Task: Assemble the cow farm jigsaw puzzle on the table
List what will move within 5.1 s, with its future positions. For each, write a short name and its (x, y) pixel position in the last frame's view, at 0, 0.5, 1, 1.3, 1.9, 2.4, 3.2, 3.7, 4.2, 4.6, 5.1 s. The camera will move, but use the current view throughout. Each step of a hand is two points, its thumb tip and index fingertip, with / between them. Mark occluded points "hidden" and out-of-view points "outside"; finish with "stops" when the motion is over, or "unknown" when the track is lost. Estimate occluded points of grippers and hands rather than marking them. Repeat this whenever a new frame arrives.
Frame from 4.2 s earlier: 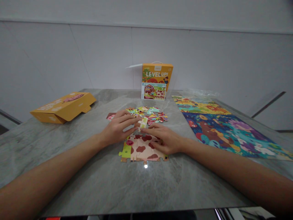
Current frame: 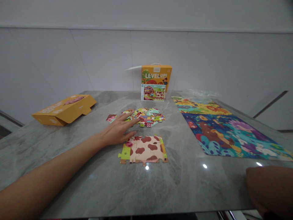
red and purple puzzle piece: hidden hidden (147, 121) (149, 131) (146, 132) (143, 134) (141, 134) (141, 131) stops
left hand: (134, 132)/(141, 120) (134, 132)/(141, 120) (134, 133)/(142, 123) (135, 139)/(146, 131) (137, 134)/(141, 127) (138, 134)/(142, 128) (136, 130)/(137, 127) (139, 138)/(139, 126) (139, 138)/(137, 126) stops

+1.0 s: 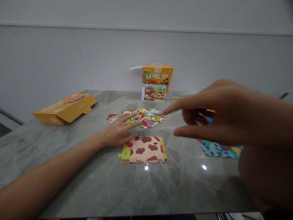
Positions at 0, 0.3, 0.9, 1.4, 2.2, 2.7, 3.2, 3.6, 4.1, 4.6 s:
red and purple puzzle piece: (148, 121) (150, 131) (146, 132) (144, 134) (141, 134) (142, 131) stops
left hand: (135, 133)/(143, 123) (136, 139)/(147, 131) (138, 134)/(141, 127) (139, 134)/(143, 128) (137, 130)/(138, 127) (139, 138)/(139, 126) (139, 138)/(137, 126) stops
right hand: (167, 125)/(161, 107) (152, 141)/(144, 116) (144, 139)/(145, 127) (144, 140)/(143, 129) (144, 133)/(147, 130) (147, 132)/(145, 129) stops

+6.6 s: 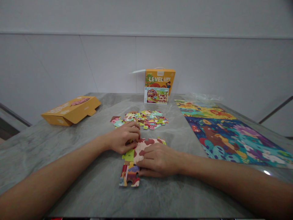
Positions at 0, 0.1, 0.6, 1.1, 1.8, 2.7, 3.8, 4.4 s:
red and purple puzzle piece: (130, 175) (131, 175) (141, 139) (146, 139) (141, 138) (132, 125) hidden hidden
left hand: (136, 144)/(140, 145) (136, 143)/(140, 145) (133, 136)/(141, 136) (141, 150)/(146, 142) (143, 144)/(146, 136) (132, 118)/(131, 123) (143, 136)/(152, 129) (135, 127)/(136, 118)
right hand: (138, 174)/(141, 168) (138, 173)/(141, 167) (148, 137)/(149, 136) (157, 124)/(160, 112) (160, 123)/(160, 118) (163, 120)/(165, 116) (153, 126)/(152, 122) (163, 122)/(165, 116)

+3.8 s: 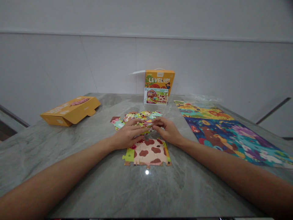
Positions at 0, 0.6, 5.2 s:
left hand: (143, 136)/(152, 129) (134, 127)/(136, 119) (134, 117)/(130, 117)
right hand: (154, 126)/(152, 123) (163, 123)/(164, 117) unknown

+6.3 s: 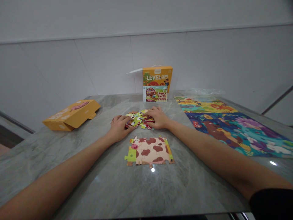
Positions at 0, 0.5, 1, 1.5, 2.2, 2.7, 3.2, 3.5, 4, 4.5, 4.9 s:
yellow and red puzzle piece: hidden hidden (146, 111) (141, 120) (152, 112) hidden hidden hidden hidden hidden hidden
left hand: (134, 127)/(133, 121) (134, 127)/(133, 121) (136, 127)/(137, 112) (137, 126)/(137, 120) (135, 126)/(132, 119) (135, 127)/(132, 120) (134, 127)/(134, 118) (135, 127)/(131, 118) (134, 127)/(131, 118) (135, 125)/(135, 113) (121, 119)/(125, 111)
right hand: (146, 124)/(143, 117) (150, 121)/(144, 115) (143, 114)/(144, 104) (140, 117)/(141, 116) (153, 109)/(150, 110) (143, 118)/(142, 113) (143, 121)/(140, 117) (152, 109)/(149, 107) (154, 110)/(153, 108) (140, 119)/(140, 116) (148, 111)/(148, 114)

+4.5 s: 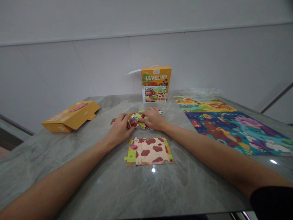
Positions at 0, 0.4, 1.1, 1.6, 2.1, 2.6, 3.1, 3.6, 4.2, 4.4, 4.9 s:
cow leg and fence puzzle piece: hidden hidden hidden hidden (154, 122) (149, 129) (144, 137) (150, 144) (150, 148) (150, 149) (151, 169)
left hand: (134, 126)/(134, 114) (120, 120)/(125, 112) (129, 123)/(128, 119) (128, 121)/(129, 121) (129, 123)/(130, 123) (132, 124)/(131, 123) (137, 130)/(143, 131) (142, 144)/(149, 132) (147, 156)/(149, 144) (147, 155)/(150, 144) (145, 152)/(153, 146)
right hand: (140, 119)/(139, 116) (148, 112)/(148, 115) (147, 115)/(147, 114) (145, 117)/(144, 116) (149, 122)/(148, 122) (157, 132)/(156, 131) (154, 138)/(149, 126) (152, 138)/(155, 140) (155, 148)/(151, 141) (157, 150)/(153, 142) (157, 179)/(157, 164)

